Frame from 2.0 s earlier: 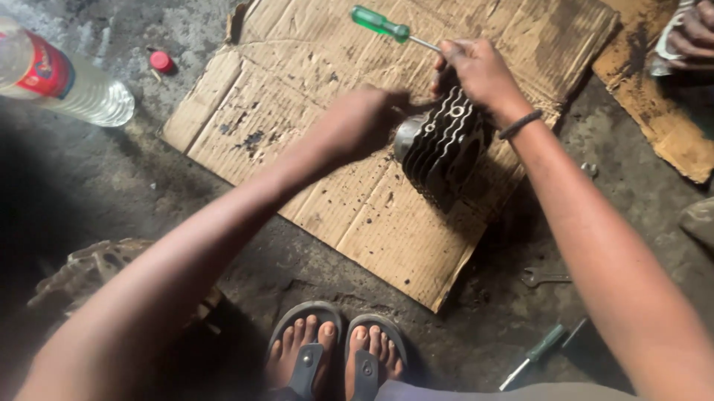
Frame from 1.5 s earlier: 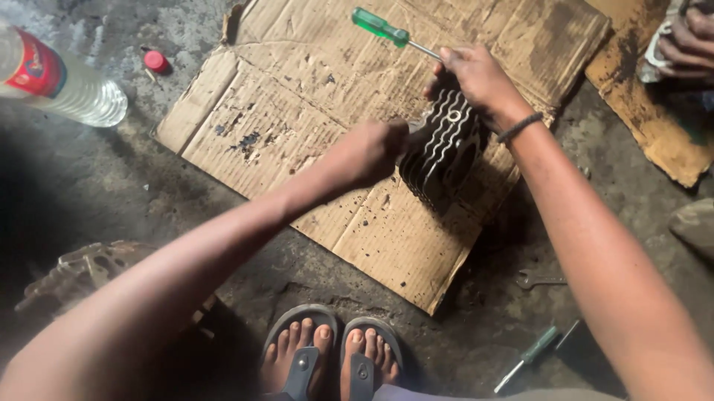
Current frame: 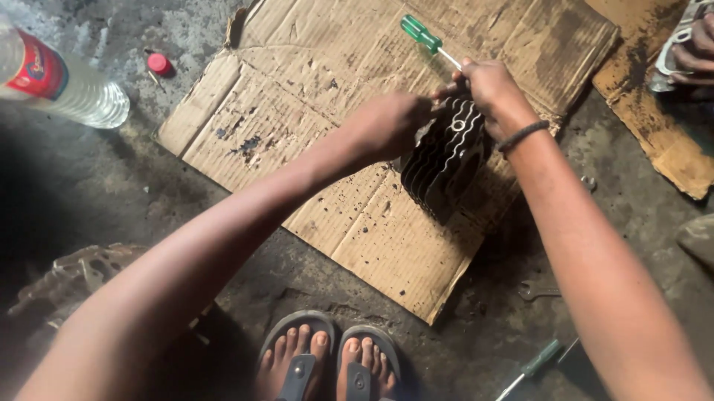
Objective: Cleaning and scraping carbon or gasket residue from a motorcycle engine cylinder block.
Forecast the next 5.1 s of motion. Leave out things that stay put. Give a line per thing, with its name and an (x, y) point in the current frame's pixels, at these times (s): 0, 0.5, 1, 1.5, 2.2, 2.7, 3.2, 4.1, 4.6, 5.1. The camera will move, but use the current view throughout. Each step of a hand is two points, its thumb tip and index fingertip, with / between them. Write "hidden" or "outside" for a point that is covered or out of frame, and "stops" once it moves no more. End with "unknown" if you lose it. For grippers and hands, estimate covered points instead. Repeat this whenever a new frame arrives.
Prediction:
finned engine cylinder block: (446, 154) (448, 150) (459, 152) (461, 160) (456, 166) (441, 170) (446, 157) (541, 167) (545, 174) (554, 178)
green-handled screwdriver: (433, 45) (428, 59) (464, 41) (473, 52) (425, 87) (337, 78) (325, 82) (343, 63) stops
flat metal scraper blade: (435, 109) (423, 136) (409, 164) (411, 172) (370, 115) (334, 69) (334, 77) hidden hidden hidden
left hand: (419, 117)/(421, 117) (423, 203)/(419, 205) (390, 187)/(395, 178) (385, 199)/(391, 179) (356, 140)/(354, 103) (328, 95)/(328, 88) (337, 101)/(335, 95) (520, 158)/(527, 166) (528, 170)/(527, 171) (537, 206)/(545, 202)
right hand: (464, 58)/(455, 83) (463, 71)/(457, 96) (496, 66)/(487, 86) (499, 75)/(489, 97) (463, 96)/(468, 113) (390, 161)/(407, 138) (412, 137)/(417, 126) (617, 162)/(599, 159) (623, 146)/(597, 164) (578, 157)/(582, 163)

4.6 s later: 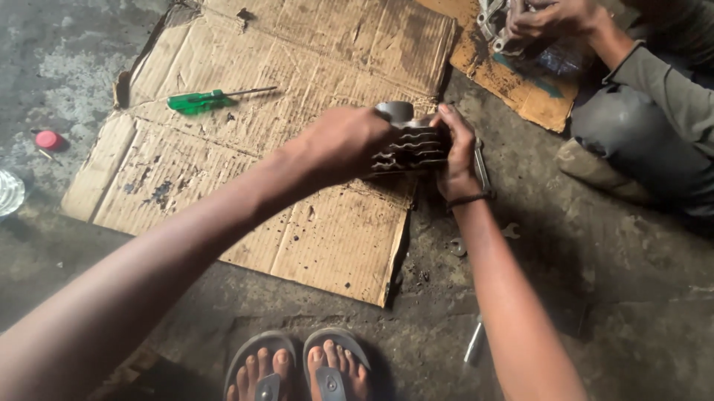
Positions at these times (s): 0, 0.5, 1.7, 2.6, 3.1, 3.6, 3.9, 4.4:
finned engine cylinder block: (406, 143) (414, 144) (422, 162) (412, 176) (406, 175) (421, 171) (412, 174) (409, 176)
left hand: (381, 139)/(381, 141) (398, 166)/(405, 162) (387, 177)/(407, 177) (274, 135)/(261, 152) (360, 175)/(352, 183) (400, 182)/(400, 185) (307, 150)/(294, 172) (312, 146)/(300, 158)
right hand: (448, 104)/(438, 123) (422, 122)/(429, 126) (405, 134)/(410, 122) (410, 151)/(421, 138) (408, 155)/(421, 143) (425, 142)/(424, 140) stops

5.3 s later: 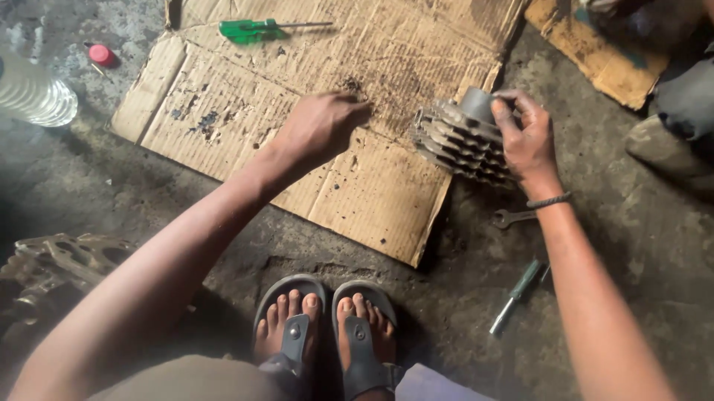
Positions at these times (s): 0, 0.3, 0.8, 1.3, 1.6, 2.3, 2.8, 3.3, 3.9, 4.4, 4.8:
flat metal scraper blade: hidden (411, 136) (407, 138) (388, 144) (410, 151) (407, 151) (404, 143) (411, 146) (350, 102) (411, 150) (411, 147)
left hand: (351, 106)/(360, 118) (403, 136)/(425, 143) (385, 128)/(395, 130) (371, 131)/(372, 128) (394, 145)/(412, 136) (387, 147)/(405, 132) (391, 145)/(383, 129) (400, 139)/(397, 132) (326, 95)/(324, 106) (403, 159)/(410, 152) (402, 138)/(399, 138)
right hand: (492, 105)/(492, 103) (460, 97)/(470, 108) (458, 94)/(478, 85) (450, 112)/(460, 96) (446, 115)/(457, 97) (445, 108)/(458, 95) (445, 104)/(458, 95) (447, 104)/(458, 94) (452, 108)/(464, 92) (447, 108)/(458, 93) (447, 107)/(457, 94)

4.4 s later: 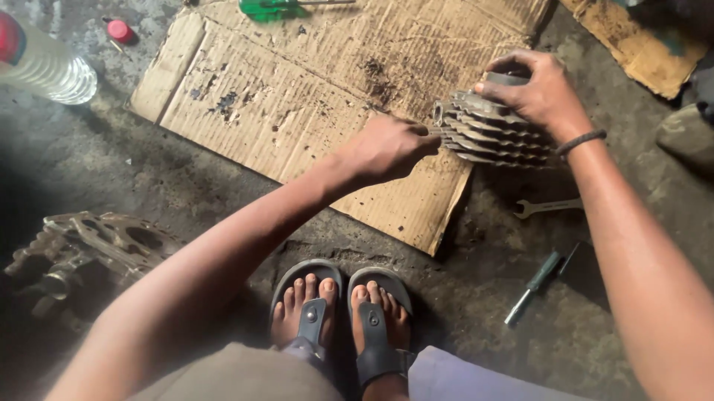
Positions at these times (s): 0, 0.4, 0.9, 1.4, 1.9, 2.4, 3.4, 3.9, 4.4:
finned engine cylinder block: (493, 127) (495, 126) (492, 129) (504, 135) (500, 135) (485, 140) (482, 159) (479, 163) (482, 172)
flat metal scraper blade: (437, 134) (436, 130) (430, 135) (450, 136) (407, 104) (363, 71) (438, 146) (435, 126) (461, 158)
left hand: (429, 143)/(436, 136) (428, 120)/(424, 120) (420, 136)/(423, 130) (428, 132)/(449, 124) (456, 121)/(470, 121) (365, 84)/(364, 92) (441, 149)/(424, 158) (427, 122)/(433, 122) (444, 178)/(440, 169)
right hand: (478, 90)/(490, 74) (478, 89)/(489, 75) (481, 95)/(489, 77) (498, 102)/(506, 81) (497, 100)/(498, 86) (496, 65)/(479, 85) (498, 117)/(484, 112) (500, 115)/(487, 115) (516, 159)/(504, 148)

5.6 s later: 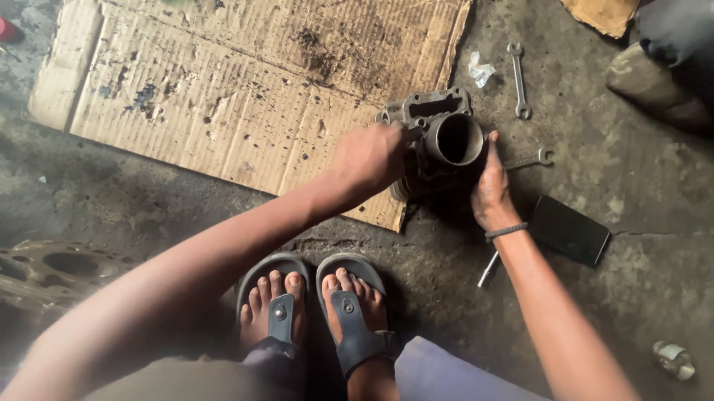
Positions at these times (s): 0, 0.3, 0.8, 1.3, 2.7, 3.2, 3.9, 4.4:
finned engine cylinder block: (437, 143) (436, 139) (401, 118) (389, 126) (386, 127) (386, 121) (398, 127) (409, 121)
flat metal scraper blade: (413, 133) (395, 123) (365, 105) (375, 100) (367, 104) (352, 104) (376, 131) (387, 143)
left hand: (403, 153)/(392, 154) (408, 207)/(407, 204) (362, 112)/(359, 115) (361, 87)/(354, 100) (355, 97)/(364, 96) (340, 113)/(351, 108) (374, 151)/(363, 132) (375, 154)/(374, 140)
right hand: (495, 135)/(467, 129) (498, 130)/(472, 124) (445, 131)/(438, 129) (423, 70)/(427, 56) (395, 97)/(404, 72) (399, 95)/(408, 77) (427, 98)/(437, 86) (436, 92)/(449, 81)

